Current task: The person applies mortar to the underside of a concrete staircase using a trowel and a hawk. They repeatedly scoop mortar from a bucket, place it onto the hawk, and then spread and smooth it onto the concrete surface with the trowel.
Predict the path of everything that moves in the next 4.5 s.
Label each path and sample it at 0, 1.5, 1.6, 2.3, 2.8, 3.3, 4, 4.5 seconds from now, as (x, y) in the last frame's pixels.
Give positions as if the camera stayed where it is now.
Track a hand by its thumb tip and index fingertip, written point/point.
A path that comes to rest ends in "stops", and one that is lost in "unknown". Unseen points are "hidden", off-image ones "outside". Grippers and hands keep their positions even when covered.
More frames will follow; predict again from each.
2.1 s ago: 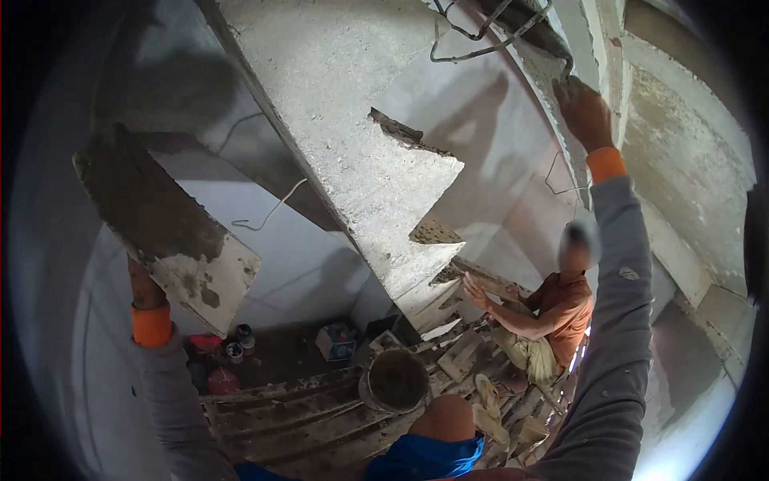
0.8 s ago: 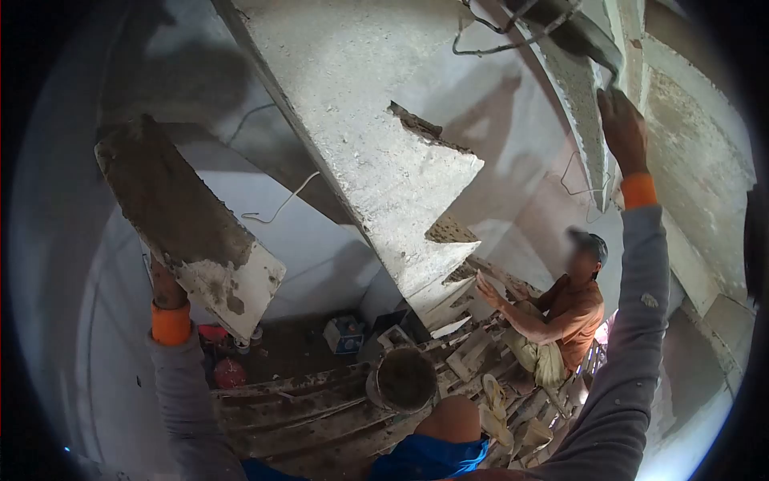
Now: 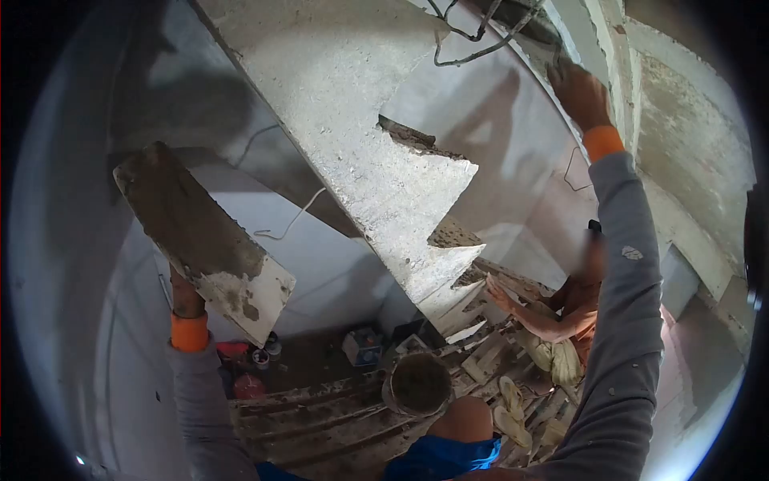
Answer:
long-bladed plastering trowel: (537, 30) (587, 52) (562, 42) (510, 7) (539, 53) (513, 9) (527, 25) (571, 68)
right hand: (553, 71)/(564, 66) (598, 106)/(605, 103) (583, 91)/(591, 87) (522, 45)/(532, 41) (553, 92)/(563, 98) (532, 48)/(542, 46) (550, 64)/(558, 61) (595, 114)/(604, 116)

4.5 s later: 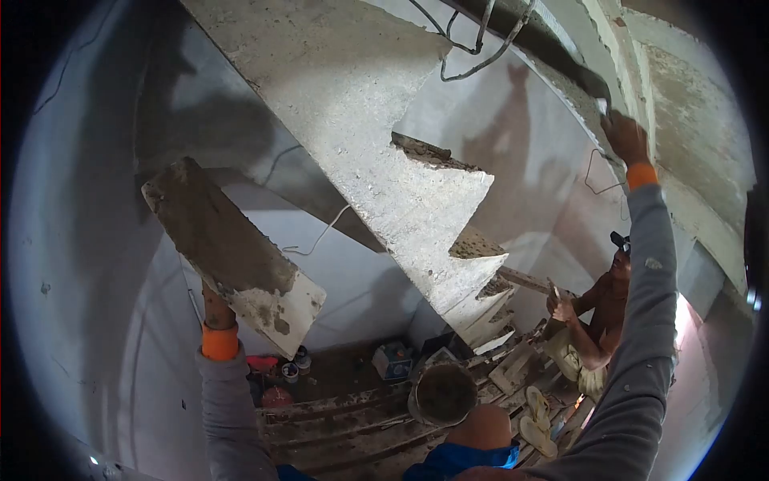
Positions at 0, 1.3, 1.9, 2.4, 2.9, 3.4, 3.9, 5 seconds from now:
rectangular mortar hawk: (233, 255) (282, 311) (344, 363) (337, 379) (321, 365) (284, 343) (296, 352) (284, 352)
long-bladed plastering trowel: (574, 70) (378, 337) (388, 330) (374, 331) (415, 313) (480, 407) hidden hidden
small scooping trowel: hidden hidden hidden hidden hidden (455, 384) (437, 372) (454, 378)
left hand: (217, 271)/(220, 250) (282, 307)/(289, 286) (337, 351)/(355, 348) (338, 362)/(350, 361) (320, 355)/(328, 354) (276, 346)/(280, 341) (297, 365)/(294, 346) (280, 354)/(283, 344)
right hand: (602, 114)/(612, 115) (406, 369)/(411, 353) (412, 359)/(416, 343) (407, 362)/(410, 347) (443, 347)/(445, 336) (487, 415)/(488, 406) (449, 380)/(451, 379) (463, 387)/(463, 386)

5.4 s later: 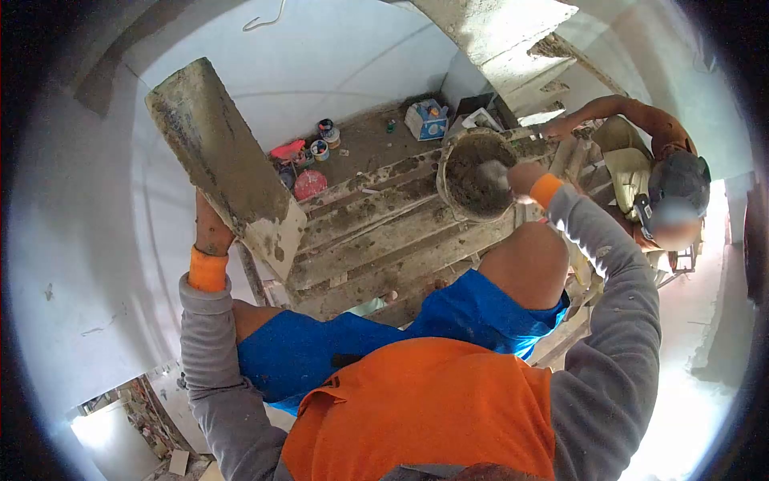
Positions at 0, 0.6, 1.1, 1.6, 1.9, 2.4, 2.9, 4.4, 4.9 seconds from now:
rectangular mortar hawk: (226, 168) (242, 163) (257, 164) (257, 166) (256, 164) (251, 165) (252, 167) (248, 163) (227, 172)
small scooping trowel: (496, 173) (482, 162) (470, 171) stops
left hand: (226, 182)/(227, 156) (225, 156)/(257, 142) (241, 153)/(266, 142) (256, 165)/(269, 149) (259, 166)/(270, 149) (263, 178)/(269, 158) (263, 174)/(268, 155) (239, 159)/(259, 145) (189, 172)/(221, 145)
right hand: (520, 187)/(521, 184) (502, 174)/(503, 170) (490, 177)/(491, 175) (490, 182)/(490, 179) stops

